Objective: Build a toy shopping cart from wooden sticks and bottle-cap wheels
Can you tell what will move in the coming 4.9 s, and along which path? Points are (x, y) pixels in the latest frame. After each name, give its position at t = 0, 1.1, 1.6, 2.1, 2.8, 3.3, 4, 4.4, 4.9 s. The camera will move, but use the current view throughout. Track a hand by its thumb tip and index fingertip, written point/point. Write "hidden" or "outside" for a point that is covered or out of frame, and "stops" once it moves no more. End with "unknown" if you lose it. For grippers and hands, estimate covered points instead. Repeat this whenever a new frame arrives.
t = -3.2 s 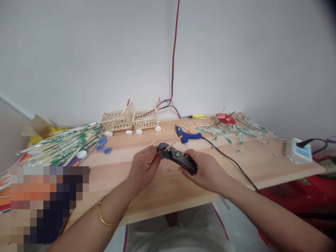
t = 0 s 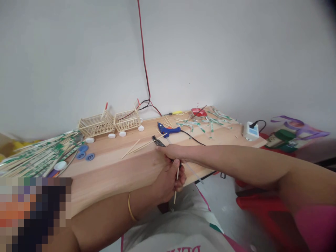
thin wooden stick: (176, 183) (177, 186) (176, 185) (123, 151) (127, 146) (142, 150) (140, 149) (147, 145) (155, 152)
thin wooden stick: (142, 147) (142, 147) (142, 147) (142, 147) (142, 147) (142, 147) (142, 147) (142, 147) (152, 141)
left hand: (178, 158)/(183, 171) (193, 173)/(189, 181) (191, 173)/(186, 179) (123, 132)/(126, 136) (121, 135)/(122, 133) (140, 140)/(143, 139) (128, 150)/(129, 152) (136, 146)/(139, 146) (144, 149)/(148, 148)

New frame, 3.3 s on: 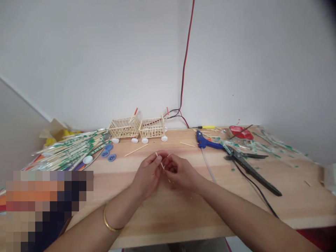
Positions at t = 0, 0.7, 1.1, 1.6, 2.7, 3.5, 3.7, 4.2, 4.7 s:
thin wooden stick: (163, 167) (160, 162) (169, 159) (176, 171) (176, 171) (173, 171) (173, 171) (172, 172) (175, 172)
thin wooden stick: (162, 164) (162, 164) (162, 164) (176, 158) (175, 159) stops
left hand: (163, 156)/(166, 154) (147, 160)/(148, 163) (157, 158)/(159, 158) (165, 164)/(169, 163) (167, 171)/(168, 174) (161, 169)/(161, 172) (161, 169)/(161, 173) (160, 170)/(160, 174) (159, 164)/(159, 166)
right hand: (166, 171)/(165, 167) (174, 158)/(173, 160) (186, 160)/(183, 161) (187, 155)/(184, 157) (187, 158)/(185, 161) (188, 173)/(188, 175) (188, 172)/(188, 174) (187, 172)/(188, 173) (187, 162)/(185, 161)

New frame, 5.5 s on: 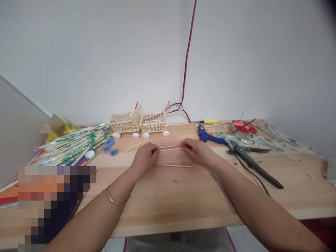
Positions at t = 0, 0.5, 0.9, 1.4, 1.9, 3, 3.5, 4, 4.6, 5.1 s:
thin wooden stick: (170, 149) (156, 128) (154, 124) stops
left hand: (158, 151)/(159, 153) (143, 130)/(144, 130) (141, 128)/(144, 128) (140, 129)/(142, 128) (140, 129)/(143, 126) (142, 132)/(144, 127) stops
right hand: (184, 148)/(183, 150) (167, 127)/(171, 126) (166, 125)/(169, 123) (166, 125)/(167, 125) (167, 125)/(166, 126) (165, 124)/(168, 121) stops

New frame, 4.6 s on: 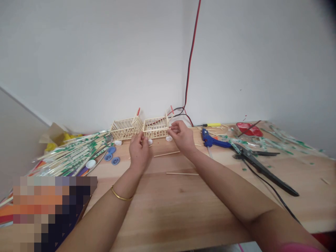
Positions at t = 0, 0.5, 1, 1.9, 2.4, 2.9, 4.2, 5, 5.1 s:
thin wooden stick: (156, 130) (156, 130) (156, 130) (158, 132) (162, 139) (180, 159) (181, 166) (180, 171) (178, 168)
left hand: (146, 138)/(146, 133) (146, 138)/(146, 133) (146, 138)/(146, 133) (148, 142)/(145, 134) (152, 146)/(151, 145) (167, 163)/(166, 167) (175, 169)/(175, 162) (168, 177)/(168, 179) (168, 174)/(168, 176)
right hand: (168, 130)/(172, 126) (169, 130)/(172, 127) (169, 130)/(172, 127) (171, 132)/(173, 128) (176, 140)/(175, 139) (195, 158)/(194, 161) (193, 162)/(191, 164) (259, 170)/(268, 175) (260, 168)/(268, 174)

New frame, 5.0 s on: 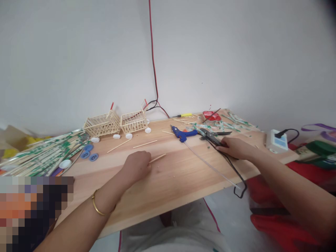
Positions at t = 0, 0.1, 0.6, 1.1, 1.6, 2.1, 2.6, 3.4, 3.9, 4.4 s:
black cutting pliers: (215, 142) (217, 141) (229, 132) (166, 147) (167, 130) (158, 138) (157, 140) (163, 134) (160, 144) (160, 145)
thin wooden stick: (156, 159) (155, 156) (148, 139) (145, 142) (140, 142) (144, 144) (142, 148) (141, 147) (142, 146) (144, 145)
thin wooden stick: (156, 157) (155, 155) (145, 140) (141, 143) (137, 143) (141, 146) (140, 149) (138, 146) (140, 146) (142, 145)
left hand: (146, 164)/(147, 165) (145, 161)/(146, 163) (150, 147)/(149, 148) (158, 151)/(160, 151) (139, 135)/(144, 137) (146, 139)/(147, 142) (135, 135)/(139, 135) (142, 138)/(148, 140) unknown
right hand: (216, 146)/(223, 149) (216, 145)/(223, 148) (231, 141)/(238, 143) (168, 169)/(159, 153) (159, 145)/(159, 138) (151, 156)/(152, 147) (150, 161)/(154, 153) (162, 149)/(161, 137) (166, 156)/(162, 144) (165, 157)/(162, 147)

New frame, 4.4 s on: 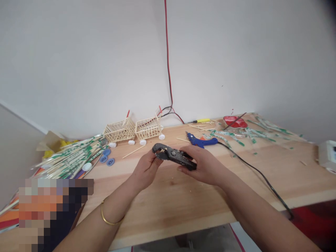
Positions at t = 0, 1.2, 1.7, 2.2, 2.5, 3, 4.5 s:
black cutting pliers: (175, 156) (174, 155) (173, 155) (173, 156) (173, 156) (173, 156) (256, 153)
thin wooden stick: (158, 154) (158, 153) (158, 154) (157, 154) (157, 154) (157, 154) (170, 176)
thin wooden stick: (156, 154) (156, 153) (156, 154) (156, 154) (156, 154) (155, 154) (170, 173)
left hand: (165, 155)/(168, 157) (162, 152)/(160, 162) (162, 153)/(164, 158) (162, 153)/(162, 161) (161, 153)/(163, 160) (161, 153)/(162, 160) (166, 164)/(169, 165)
right hand: (180, 168)/(177, 156) (180, 167)/(176, 157) (180, 167)/(174, 154) (180, 167)/(175, 157) (180, 166)/(175, 156) (179, 166)/(175, 156) (255, 162)/(260, 147)

